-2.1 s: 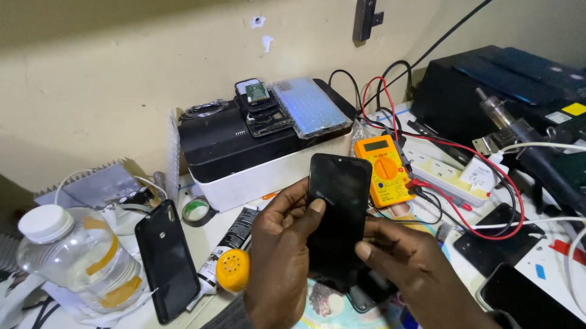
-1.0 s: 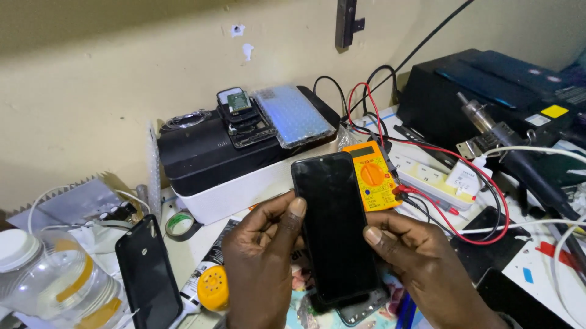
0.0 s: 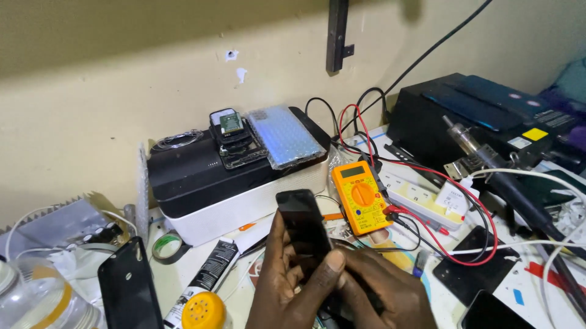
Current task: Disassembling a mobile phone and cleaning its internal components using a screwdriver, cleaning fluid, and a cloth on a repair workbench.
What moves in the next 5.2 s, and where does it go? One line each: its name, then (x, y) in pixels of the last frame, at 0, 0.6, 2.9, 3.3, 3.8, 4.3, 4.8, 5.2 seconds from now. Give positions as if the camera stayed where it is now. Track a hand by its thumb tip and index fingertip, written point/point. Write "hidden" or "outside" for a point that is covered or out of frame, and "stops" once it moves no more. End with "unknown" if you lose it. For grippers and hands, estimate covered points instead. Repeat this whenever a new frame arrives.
smartphone with exposed battery: (307, 242) (303, 267) hidden (330, 279) (331, 296) (341, 314) (352, 321) (355, 324)
blue utility knife: outside outside (435, 244) (357, 243) (356, 252) (372, 225) (372, 228) (379, 232)
left hand: (336, 261)/(284, 210) (328, 258)/(338, 231) unknown
right hand: (337, 274)/(329, 247) (388, 238)/(381, 234) (437, 235)/(418, 230) (370, 254)/(363, 242) (371, 266)/(361, 260) (369, 193)/(394, 210) (352, 228)/(378, 237) (361, 233)/(383, 241)

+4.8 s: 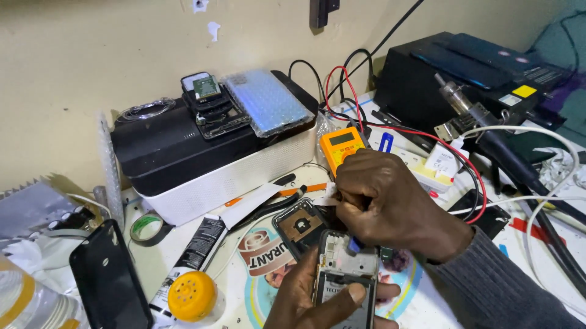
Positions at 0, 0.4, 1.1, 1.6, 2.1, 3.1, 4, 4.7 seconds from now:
smartphone with exposed battery: (346, 288) (349, 290) (346, 288) (346, 290) (348, 298) (311, 270) outside outside
blue utility knife: (370, 192) (377, 194) (373, 186) (409, 197) (450, 196) (383, 219) (409, 225) outside
clear plastic bottle with white cap: (26, 297) (26, 297) (26, 297) (26, 297) (26, 297) (26, 297) (26, 297) outside
left hand: (363, 276)/(364, 242) (369, 279)/(368, 246) (367, 276)/(364, 241) (366, 277)/(366, 249) (363, 280)/(346, 239) (332, 255)/(298, 212) outside outside
right hand: (344, 195)/(372, 203) (353, 200)/(377, 207) (347, 199)/(369, 209) (393, 151)/(413, 189) (405, 156)/(425, 187) (369, 218)/(363, 208) (382, 221)/(372, 199) outside

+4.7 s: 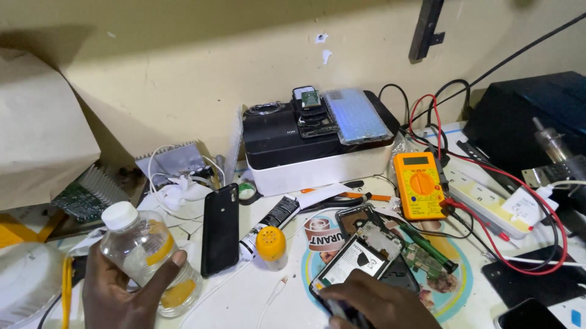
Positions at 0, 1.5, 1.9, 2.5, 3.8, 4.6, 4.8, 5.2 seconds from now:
blue utility knife: (353, 315) (459, 324) stops
clear plastic bottle with white cap: (148, 256) (138, 274) (138, 274) (138, 274) (138, 274) (231, 239) (258, 215) (260, 218)
large white tissue sheet: (176, 196) hidden (190, 227) (244, 287) (176, 200) stops
small white tissue wad: hidden hidden hidden (381, 281) (430, 224) (382, 242) (384, 245) (387, 245)
right hand: (330, 317)/(322, 290) (417, 233)/(411, 218) (373, 274)/(368, 214) (390, 287)/(385, 273) (440, 224)/(455, 234) (388, 240)/(388, 233) (382, 247)/(379, 224) (385, 248)/(377, 239)

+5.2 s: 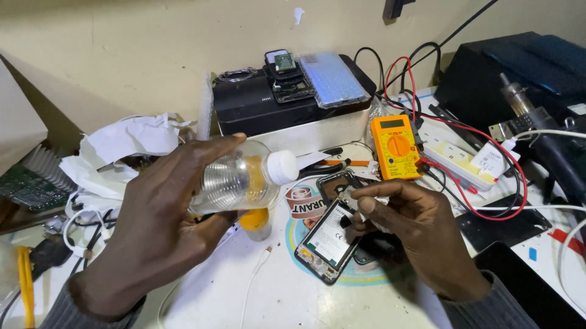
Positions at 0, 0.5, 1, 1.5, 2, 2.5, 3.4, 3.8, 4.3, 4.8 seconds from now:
smartphone with exposed battery: (331, 239) (331, 239) (331, 239) (331, 239) (331, 239) (331, 239) (331, 239) (331, 239) (331, 239) (352, 223)
clear plastic bottle with white cap: (233, 180) (242, 209) (229, 229) (224, 227) (219, 222) (217, 222) (151, 195) (111, 245) stops
small white tissue wad: (364, 203) (326, 242) (312, 255) (311, 256) (310, 259) (311, 258) (321, 249) (323, 249) (360, 206) (414, 183)
left hand: (226, 211)/(240, 141) (218, 226)/(262, 176) (185, 249)/(261, 195) (187, 248)/(262, 198) (182, 233)/(257, 196) (181, 231)/(256, 198) (179, 245)/(165, 141) (129, 271)/(132, 202) (76, 196)/(67, 157) (372, 237)/(346, 184)
right hand: (362, 206)/(355, 198) (321, 248)/(316, 233) (306, 261)/(314, 243) (308, 259)/(312, 244) (306, 260)/(314, 246) (308, 260)/(315, 247) (310, 264)/(312, 236) (312, 254)/(309, 251) (359, 207)/(350, 225) (400, 183)/(391, 174)

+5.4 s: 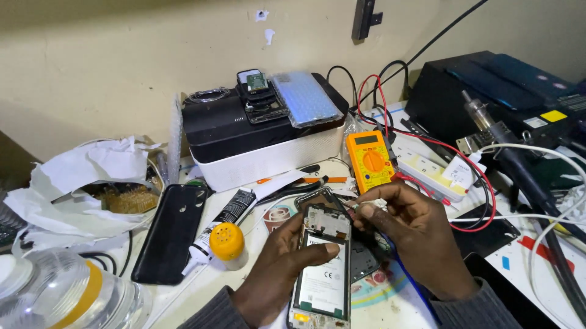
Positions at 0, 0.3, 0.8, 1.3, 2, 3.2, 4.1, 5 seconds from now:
smartphone with exposed battery: (323, 270) (333, 268) (334, 263) (334, 265) (328, 269) stops
small white tissue wad: (368, 207) (356, 210) (356, 215) (342, 225) (339, 224) (339, 228) (332, 225) (333, 223)
green-handled screwdriver: hidden hidden hidden hidden hidden (425, 197) (397, 225) (396, 222)
left hand: (337, 247)/(335, 207) (344, 255)/(345, 205) (347, 254)/(350, 234) (354, 293)/(355, 218) (341, 273)/(343, 225) (318, 207)/(353, 221) (319, 231)/(341, 221) (325, 222)/(341, 223)
right hand: (363, 209)/(361, 205) (365, 210)/(346, 199) (358, 217)/(345, 207) (344, 230)/(336, 222) (391, 199)/(378, 197) (436, 186)/(403, 189) (358, 221)/(365, 211) (357, 223)/(361, 214)

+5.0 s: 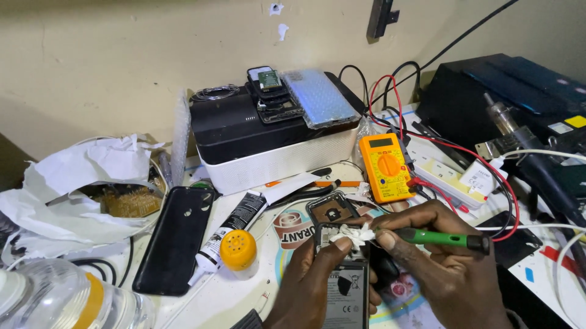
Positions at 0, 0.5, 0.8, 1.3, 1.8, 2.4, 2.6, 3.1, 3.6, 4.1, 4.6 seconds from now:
small white tissue wad: (354, 236) (356, 239) (355, 239) (358, 240) (358, 240) (353, 238) (364, 246) (358, 243) (357, 243) (366, 249) (365, 247)
green-handled screwdriver: (426, 237) (426, 234) (418, 247) (428, 241) (418, 241) (406, 280) (426, 233) (422, 255) (419, 256) (429, 235) (430, 235)
left hand: (347, 235)/(361, 235) (344, 232)/(363, 236) (346, 234)/(354, 223) (345, 228)/(355, 223) (347, 234)/(360, 226) (340, 232)/(346, 227) (351, 239)/(369, 221) (347, 235)/(365, 233) (348, 234)/(364, 220) (355, 240)/(366, 224) (356, 242)/(365, 220)
right hand: (382, 237)/(387, 227) (387, 234)/(386, 226) (377, 241)/(378, 232) (390, 238)/(389, 224) (377, 236)/(377, 227) (377, 273)/(361, 250) (390, 235)/(387, 228) (379, 252)/(375, 238) (377, 251)/(376, 236) (391, 239)/(389, 232) (392, 240)/(391, 228)

